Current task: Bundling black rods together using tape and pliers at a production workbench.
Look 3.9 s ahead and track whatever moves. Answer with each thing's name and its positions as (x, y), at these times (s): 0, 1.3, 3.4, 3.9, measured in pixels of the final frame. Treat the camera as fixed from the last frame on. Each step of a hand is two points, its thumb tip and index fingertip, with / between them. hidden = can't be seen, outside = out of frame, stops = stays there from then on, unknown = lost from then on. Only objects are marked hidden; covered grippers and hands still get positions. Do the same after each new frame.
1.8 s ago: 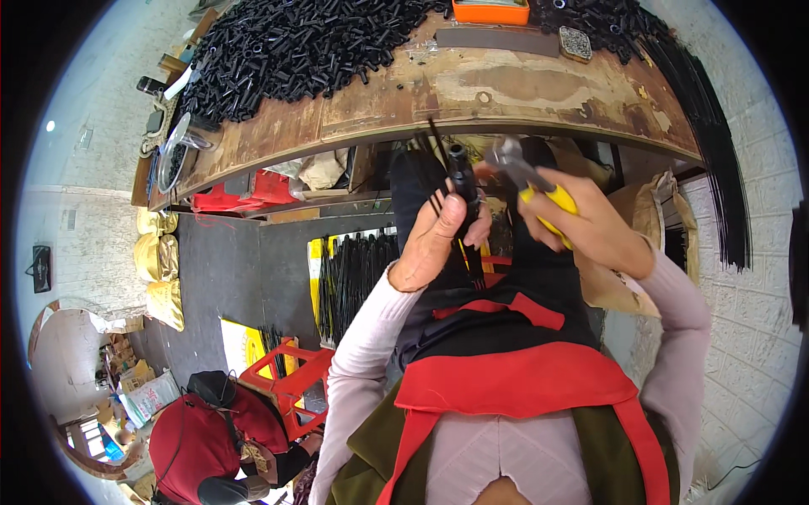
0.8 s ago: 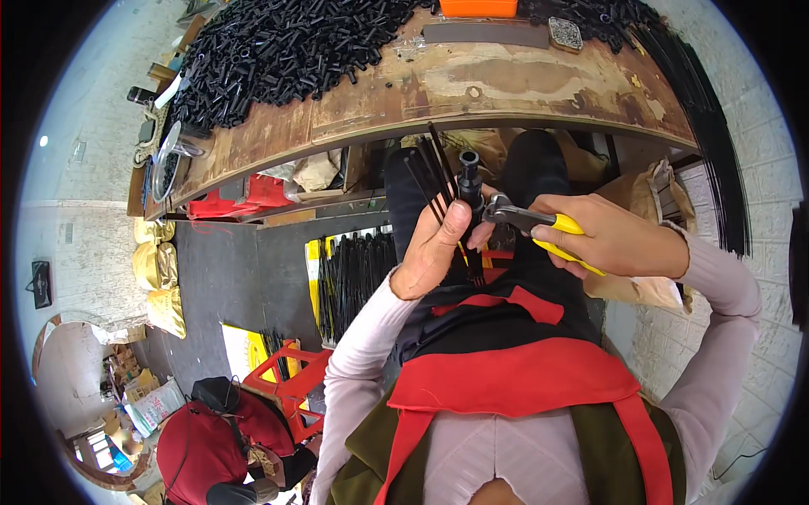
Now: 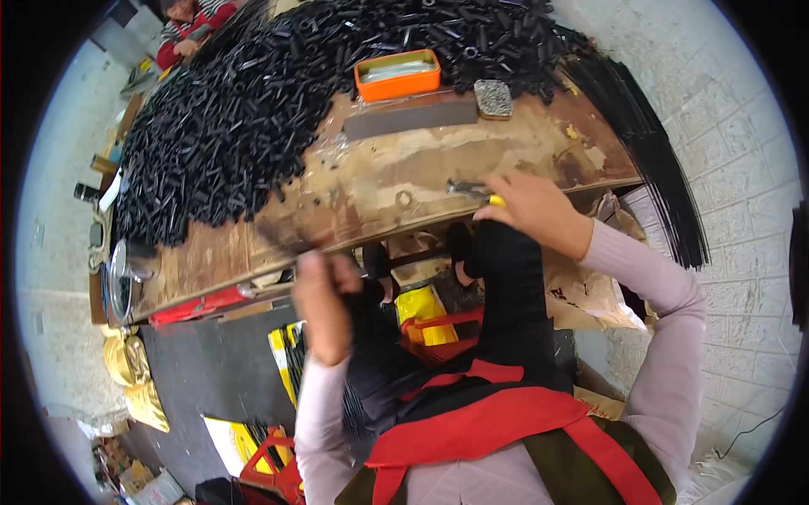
yellow-handled pliers: (487, 194) (516, 169) stops
black rod bundle with plastic runner: (303, 250) (464, 325) (452, 276) (453, 295)
left hand: (305, 255)/(329, 244) (453, 326)/(451, 295) (451, 268)/(441, 266) (454, 289)/(442, 288)
right hand: (486, 220)/(488, 185) (463, 336)/(454, 307) (548, 90)/(549, 88) (523, 92)/(516, 84)

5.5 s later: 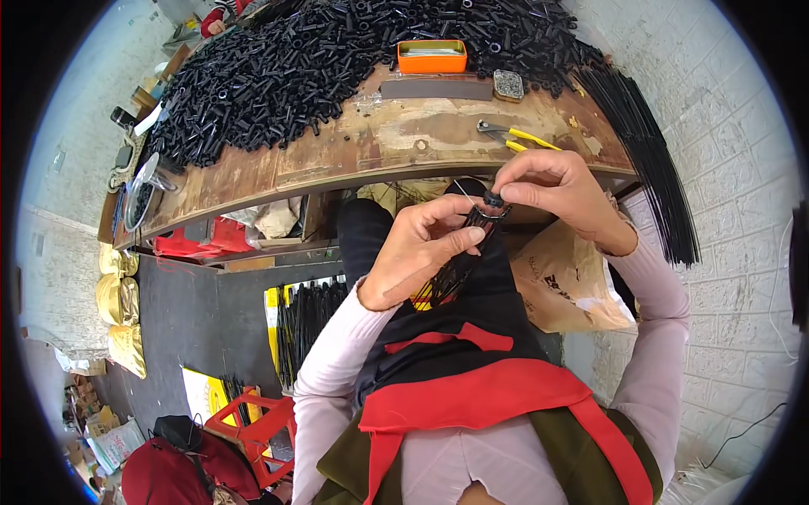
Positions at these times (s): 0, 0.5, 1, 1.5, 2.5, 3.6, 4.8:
yellow-handled pliers: (516, 135) (516, 135) (516, 135) (516, 135) (516, 135) (523, 137) (494, 281)
black rod bundle with plastic runner: (465, 250) (467, 253) (527, 241) (521, 217) (411, 227) (408, 217) (424, 274)
small black plastic cap: (493, 198) (490, 210) (544, 220) (529, 198) (391, 166) (395, 190) (421, 263)
left hand: (478, 236)/(490, 211) (486, 233)/(486, 222) (518, 231)/(526, 226) (523, 226)/(516, 210) (398, 179)/(403, 159) (421, 189)/(414, 197) (444, 277)/(455, 244)
right hand: (507, 193)/(497, 189) (509, 218)/(504, 209) (549, 240)/(558, 218) (530, 215)/(544, 200) (407, 231)/(408, 229) (523, 146)/(519, 138) (498, 312)/(483, 272)

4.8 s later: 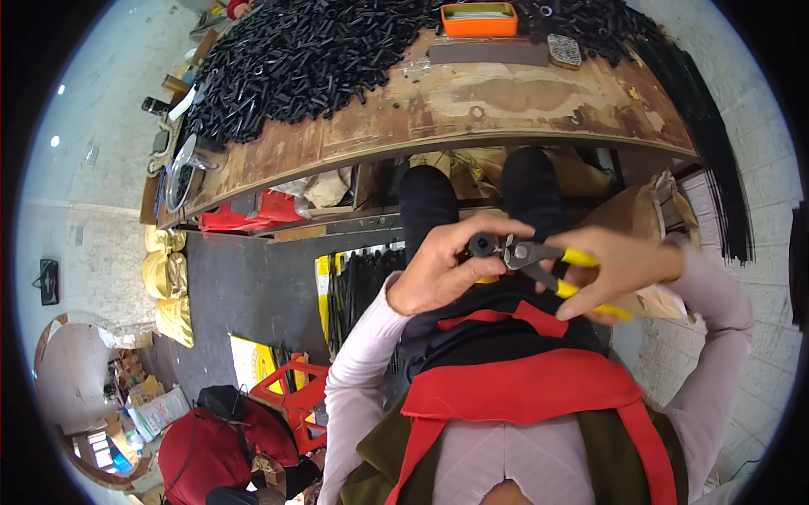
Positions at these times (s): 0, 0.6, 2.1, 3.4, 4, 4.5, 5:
yellow-handled pliers: (556, 268) (555, 242) (546, 225) (585, 25) (572, 155) (583, 152) (575, 173)
black rod bundle with plastic runner: (483, 256) (489, 233) (482, 226) (488, 186) (468, 231) (488, 229) (503, 234)
small black plastic cap: (480, 245) (486, 215) (477, 209) (485, 169) (462, 189) (485, 187) (503, 191)
left hand: (506, 262)/(517, 224) (520, 248)/(529, 217) (499, 222)/(490, 211) (489, 171)/(499, 139) (457, 191)/(492, 164) (478, 188)/(511, 167) (496, 191)/(528, 166)
right hand: (557, 302)/(545, 256) (568, 281)/(556, 249) (547, 242)/(546, 231) (570, 45)/(572, 51) (521, 190)/(527, 179) (534, 189)/(534, 176) (529, 199)/(530, 200)

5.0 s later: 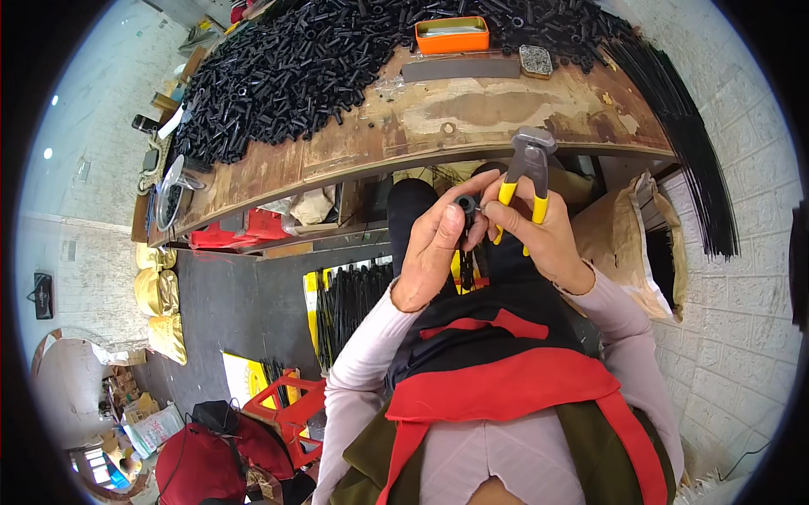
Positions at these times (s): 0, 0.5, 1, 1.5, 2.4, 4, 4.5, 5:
yellow-handled pliers: (526, 183) (521, 190) (521, 180) (520, 190) (518, 180) (519, 274) (533, 246) (548, 108)
black rod bundle with plastic runner: (468, 246) (460, 246) (460, 240) (454, 235) (453, 236) (454, 251) (468, 245) (223, 308)
small black plastic cap: (465, 205) (459, 206) (461, 200) (454, 195) (455, 194) (453, 238) (471, 228) hidden
left hand: (456, 205)/(492, 178) (456, 210)/(483, 178) (458, 208)/(483, 175) (443, 194)/(477, 170) (447, 195)/(476, 170) (444, 243)/(467, 252) (475, 232)/(489, 238) (87, 215)/(97, 177)
right hand: (491, 211)/(493, 211) (482, 212)/(482, 210) (483, 206)/(481, 203) (471, 210)/(471, 199) (474, 204)/(473, 197) (507, 289)/(513, 311) (534, 268)/(528, 257) (556, 118)/(553, 98)

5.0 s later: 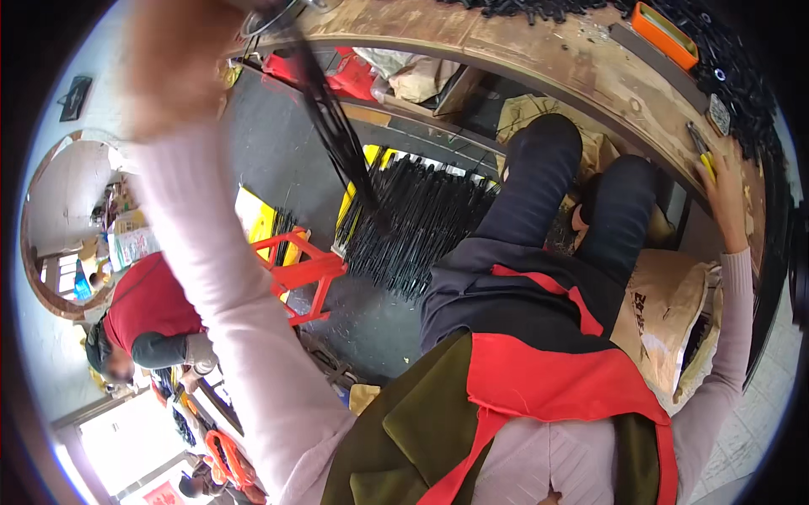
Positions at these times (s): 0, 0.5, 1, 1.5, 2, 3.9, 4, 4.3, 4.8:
black rod bundle with plastic runner: (331, 120) (387, 209) hidden hidden hidden hidden hidden hidden hidden
bunch of long black rods: hidden hidden hidden hidden hidden (725, 100) (726, 105) (743, 122) (701, 108)
right hand: (704, 165)/(711, 149) (704, 193)/(706, 168) (731, 228)/(733, 223) (755, 246)/(759, 249) (772, 247)/(775, 252) (740, 214)/(740, 218) (750, 223)/(751, 226) (760, 238)/(761, 238) (764, 232)/(762, 234)

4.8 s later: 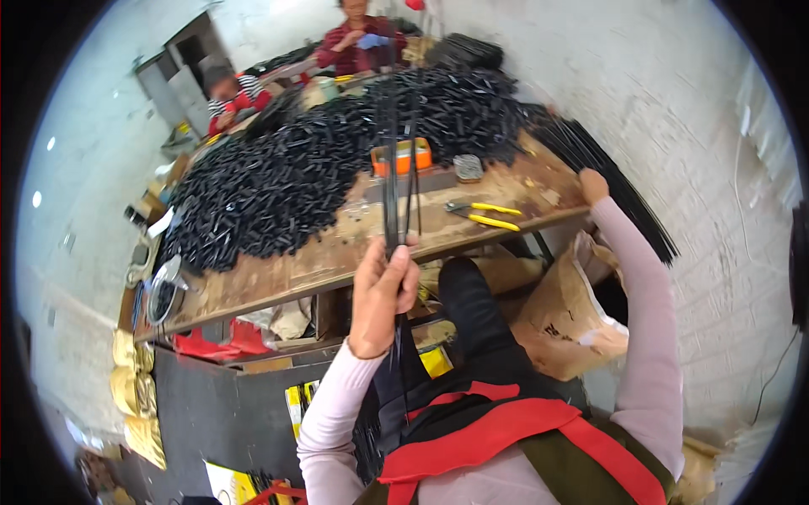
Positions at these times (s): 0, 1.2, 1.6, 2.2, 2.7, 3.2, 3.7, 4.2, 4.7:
bunch of long black rods: (397, 227) (372, 211) (394, 216) (418, 216) (400, 237) (398, 213) (397, 202) (393, 199) (395, 215)
left hand: (396, 251)/(409, 241) (383, 256)/(403, 246) (382, 225)/(416, 223) (396, 215)/(429, 212) (360, 183)/(377, 181) (393, 219)/(396, 208) (411, 238)/(413, 214) (403, 218)/(399, 194) (395, 204)/(396, 193)
right hand: (574, 178)/(575, 180) (358, 79)/(337, 108) (373, 142)/(352, 151) (395, 178)/(379, 180) (402, 264)/(394, 268) (404, 266)/(395, 258) (401, 156)/(402, 155) (406, 147)/(405, 147) (436, 201)/(408, 189)

